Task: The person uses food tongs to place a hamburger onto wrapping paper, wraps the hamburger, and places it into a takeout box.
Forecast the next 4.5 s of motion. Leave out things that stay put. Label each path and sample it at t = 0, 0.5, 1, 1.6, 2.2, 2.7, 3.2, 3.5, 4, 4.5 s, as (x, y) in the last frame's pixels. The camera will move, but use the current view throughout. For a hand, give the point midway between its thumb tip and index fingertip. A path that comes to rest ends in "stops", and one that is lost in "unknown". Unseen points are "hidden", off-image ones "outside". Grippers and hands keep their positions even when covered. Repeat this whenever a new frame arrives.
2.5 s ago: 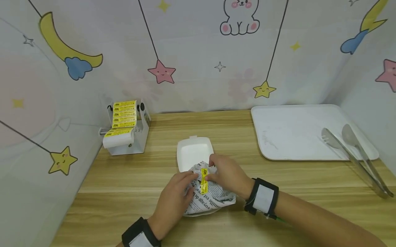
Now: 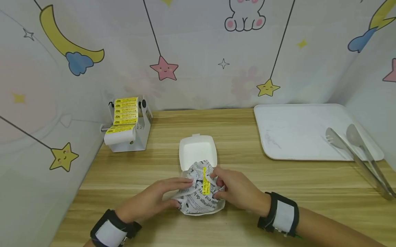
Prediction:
red and white clamshell takeout box: (199, 161) (199, 161) (199, 161) (199, 161) (199, 161) (199, 161) (199, 161) (199, 163) (200, 163) (202, 170)
left hand: (185, 194) (190, 188) (192, 191) (193, 192) (199, 185) (199, 188) stops
right hand: (209, 188) (209, 188) (211, 186) (214, 193) (215, 192) (215, 193) (215, 143) (211, 141) (211, 142) (210, 156)

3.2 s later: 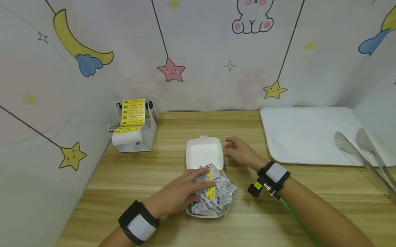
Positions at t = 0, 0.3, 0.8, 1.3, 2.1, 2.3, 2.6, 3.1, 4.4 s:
hamburger wrapped in newsprint-pattern paper: (211, 191) (211, 191) (211, 191) (212, 194) (211, 199) (212, 198) (210, 201) (209, 200) hidden
red and white clamshell takeout box: (205, 164) (205, 164) (206, 164) (207, 172) (205, 183) (204, 183) (205, 185) (205, 184) (210, 186)
left hand: (204, 190) (204, 190) (204, 190) (202, 189) (198, 190) (197, 192) (193, 188) (188, 190) (202, 198)
right hand: (220, 145) (216, 143) (217, 144) (216, 158) (219, 174) (219, 175) (217, 178) (219, 178) (223, 176)

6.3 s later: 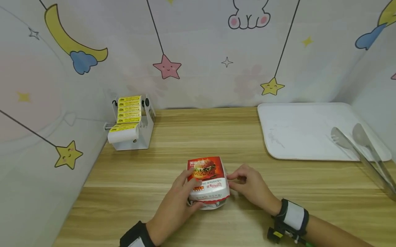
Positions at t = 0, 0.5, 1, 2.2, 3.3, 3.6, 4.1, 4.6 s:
right hand: (223, 181) (220, 175) (204, 190) (203, 193) (206, 199) (205, 196) (207, 198) (215, 189)

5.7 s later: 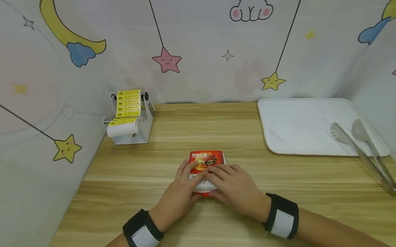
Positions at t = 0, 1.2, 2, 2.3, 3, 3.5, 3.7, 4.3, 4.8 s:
left hand: (203, 182) (206, 178) (207, 181) (207, 181) (207, 181) (206, 177) (206, 178) (205, 174) (206, 179)
right hand: (204, 185) (210, 181) (209, 186) (208, 187) (213, 187) (215, 185) (216, 183) (215, 180) (210, 177)

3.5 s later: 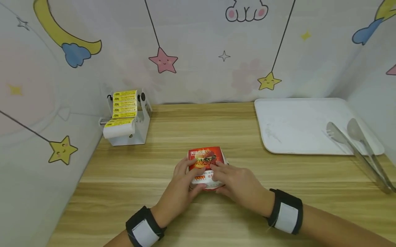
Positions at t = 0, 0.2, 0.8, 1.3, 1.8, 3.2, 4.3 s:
right hand: (212, 185) (213, 183) (212, 180) (207, 177) (208, 178) (207, 177) (205, 174)

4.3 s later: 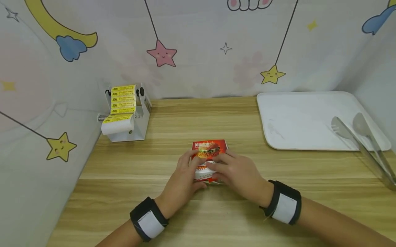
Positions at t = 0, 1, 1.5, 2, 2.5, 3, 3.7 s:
right hand: (206, 171) (210, 177) (216, 174) (216, 169) (215, 171) (211, 172) unknown

